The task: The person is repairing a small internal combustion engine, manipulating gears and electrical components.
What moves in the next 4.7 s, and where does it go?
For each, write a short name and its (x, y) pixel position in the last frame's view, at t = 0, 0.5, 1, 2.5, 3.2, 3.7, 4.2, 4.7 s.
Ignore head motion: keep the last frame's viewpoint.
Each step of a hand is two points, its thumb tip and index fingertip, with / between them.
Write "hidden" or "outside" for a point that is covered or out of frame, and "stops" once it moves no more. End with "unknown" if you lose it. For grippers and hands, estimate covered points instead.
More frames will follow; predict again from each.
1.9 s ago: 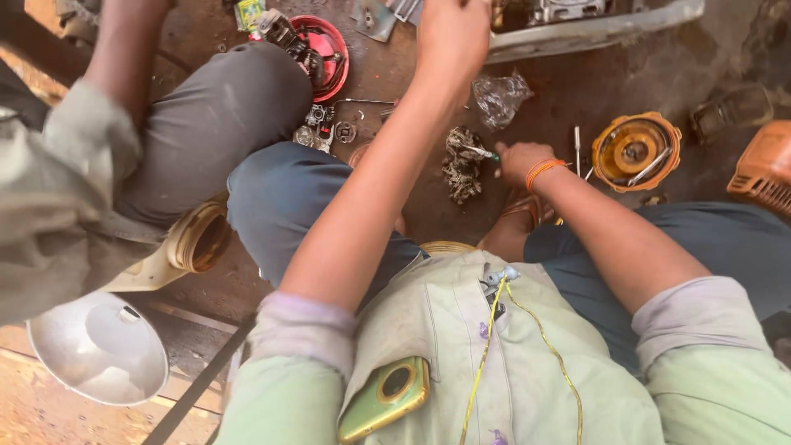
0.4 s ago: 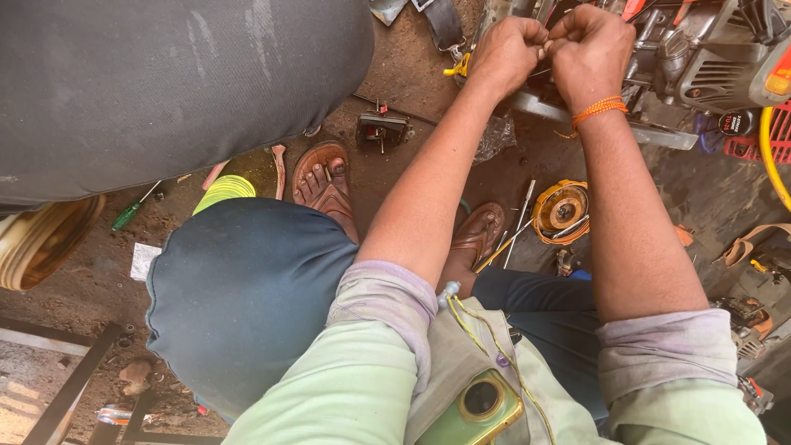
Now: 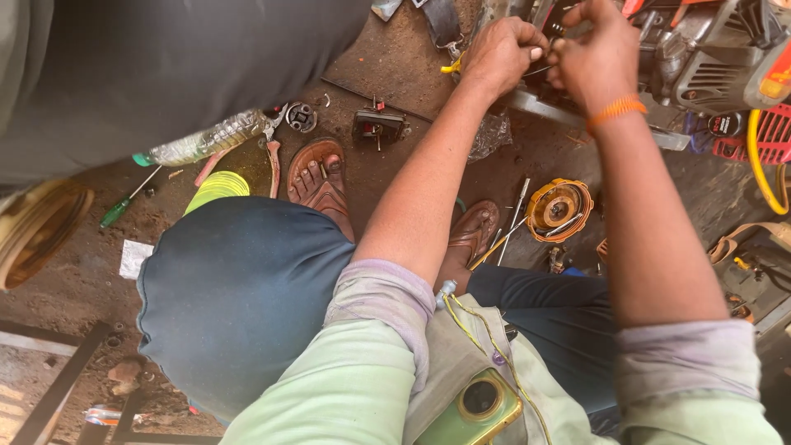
right hand: (566, 49)/(569, 31) (552, 69)/(560, 58) (580, 36)/(577, 27) (571, 44)/(573, 35) (549, 48)/(555, 32) (547, 53)/(562, 45) (557, 43)/(564, 40) (561, 38)/(563, 34)

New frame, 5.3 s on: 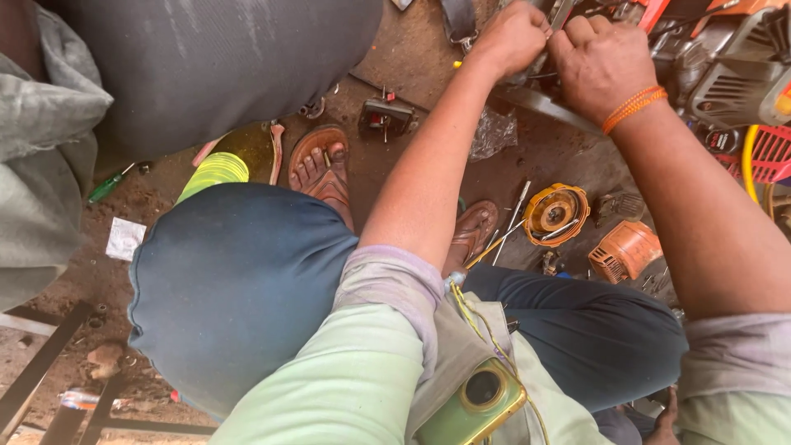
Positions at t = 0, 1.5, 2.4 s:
thin black engine wire: (543, 75) hidden (558, 80)
right hand: (578, 51)/(579, 45) (535, 69)/(537, 66) (607, 18)/(601, 13)

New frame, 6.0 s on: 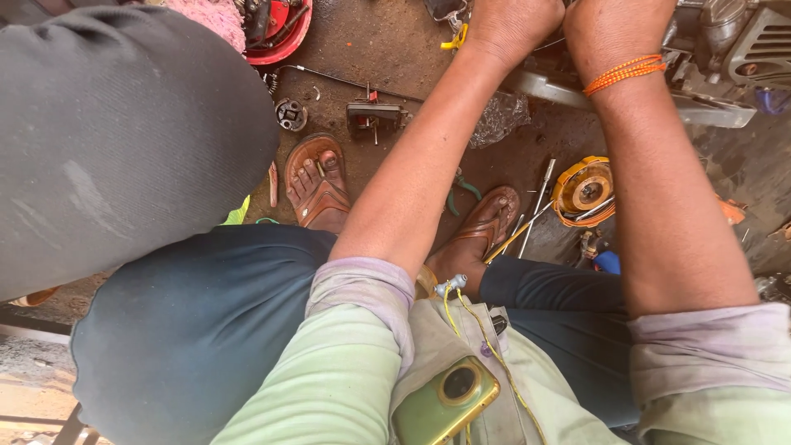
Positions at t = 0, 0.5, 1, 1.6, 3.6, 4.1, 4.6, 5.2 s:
green-handled needle-nose pliers: (457, 185) (457, 185) (457, 185) (457, 185) (457, 185) (477, 180) (581, 232) (686, 123)
thin black engine wire: hidden hidden (549, 38) (553, 39) hidden outside outside outside
dirty cotton waste rag: (457, 169) (457, 169) (457, 169) (457, 169) (457, 169) (457, 169) (545, 103) (449, 165)

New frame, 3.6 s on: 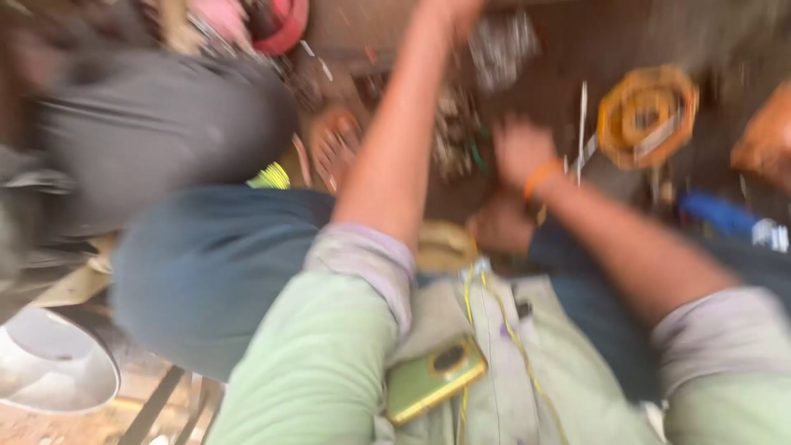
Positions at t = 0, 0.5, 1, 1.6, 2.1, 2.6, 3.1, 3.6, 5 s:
green-handled needle-nose pliers: (477, 151) (490, 161) (534, 165) (622, 42) outside (589, 4) (580, 9) stops
small brass wire terminal: hidden outside outside outside outside (536, 1) (535, 6) stops
dirty cotton waste rag: (452, 133) (452, 133) (510, 65) (459, 153) stops
left hand: outside outside outside outside outside outside/(538, 2) (538, 8)/(539, 8) (534, 20)/(538, 15) (529, 20)/(534, 16)
right hand: (500, 140)/(498, 124) (503, 163)/(510, 147) (551, 195)/(534, 181) (618, 99)/(622, 72) (616, 40)/(622, 12) (609, 48)/(610, 8) (600, 47)/outside (604, 42)/outside (611, 29)/(596, 4)

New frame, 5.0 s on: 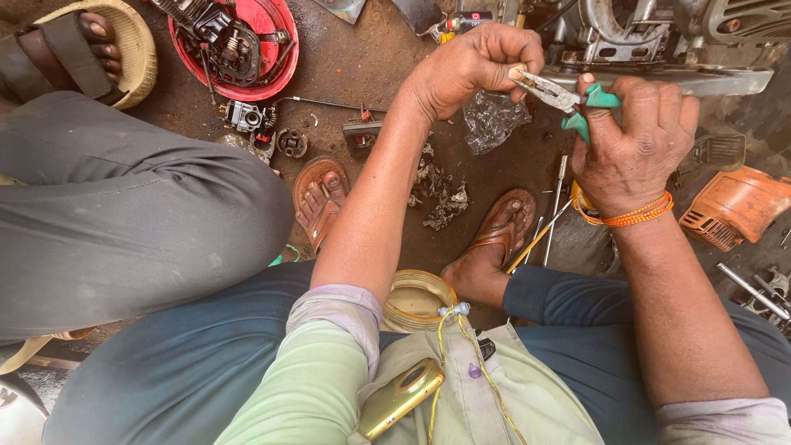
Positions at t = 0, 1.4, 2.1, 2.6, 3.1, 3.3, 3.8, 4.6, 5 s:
green-handled needle-nose pliers: (576, 104) (586, 102) (619, 103) (612, 103) (598, 142) (704, 167) (565, 175) (755, 244) (694, 312)
small brass wire terminal: (523, 77) (534, 77) (553, 75) (557, 58) (563, 72) (550, 90) (525, 125) (782, 164) (681, 269)
left hand: (521, 89)/(526, 84) (533, 82)/(533, 85) (539, 77)/(543, 82) (544, 64)/(547, 67) (557, 49)/(540, 57) (552, 49)/(536, 56) (543, 27)/(546, 38) (790, 194)/(767, 182) (688, 279)/(688, 260)
right hand: (599, 106)/(588, 85) (603, 110)/(593, 78) (615, 125)/(626, 103) (600, 144)/(632, 139) (591, 171)/(585, 187) (652, 202)/(659, 224) (561, 201)/(561, 217) (717, 268)/(710, 271) (666, 340)/(670, 315)

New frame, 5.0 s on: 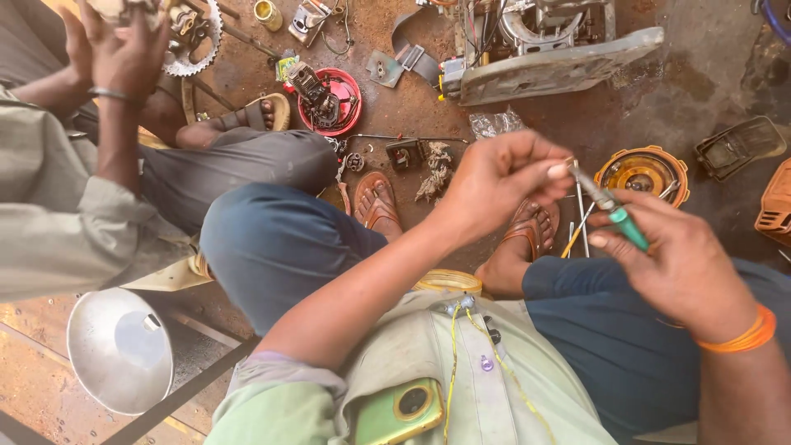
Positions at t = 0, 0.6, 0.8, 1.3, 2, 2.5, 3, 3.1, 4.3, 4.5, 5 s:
green-handled needle-nose pliers: (612, 209) (583, 216) (595, 218) (556, 294) (596, 253) (610, 262) (604, 266) (597, 262) (518, 68) (499, 25) (494, 30)
small brass wire terminal: (570, 163) (540, 183) (539, 179) (525, 239) (569, 209) (592, 205) (596, 212) (591, 208) hidden hidden hidden
left hand: (559, 158)/(569, 154) (534, 185)/(534, 188) (528, 186)/(536, 179) (512, 236)/(534, 236) (563, 204)/(555, 204) (584, 212)/(594, 209) (585, 224)/(591, 197) (579, 219)/(584, 202) (471, 22)/(472, 13) (465, 23)/(472, 19) (474, 27)/(479, 17)
right hand: (594, 236)/(599, 219) (571, 235)/(604, 232) (585, 238)/(621, 235) (592, 306)/(582, 347) (569, 271)/(599, 271) (584, 269)/(612, 276) (581, 288)/(577, 288) (583, 290)/(568, 289) (519, 108)/(525, 86) (514, 57)/(523, 38) (496, 29)/(513, 45)

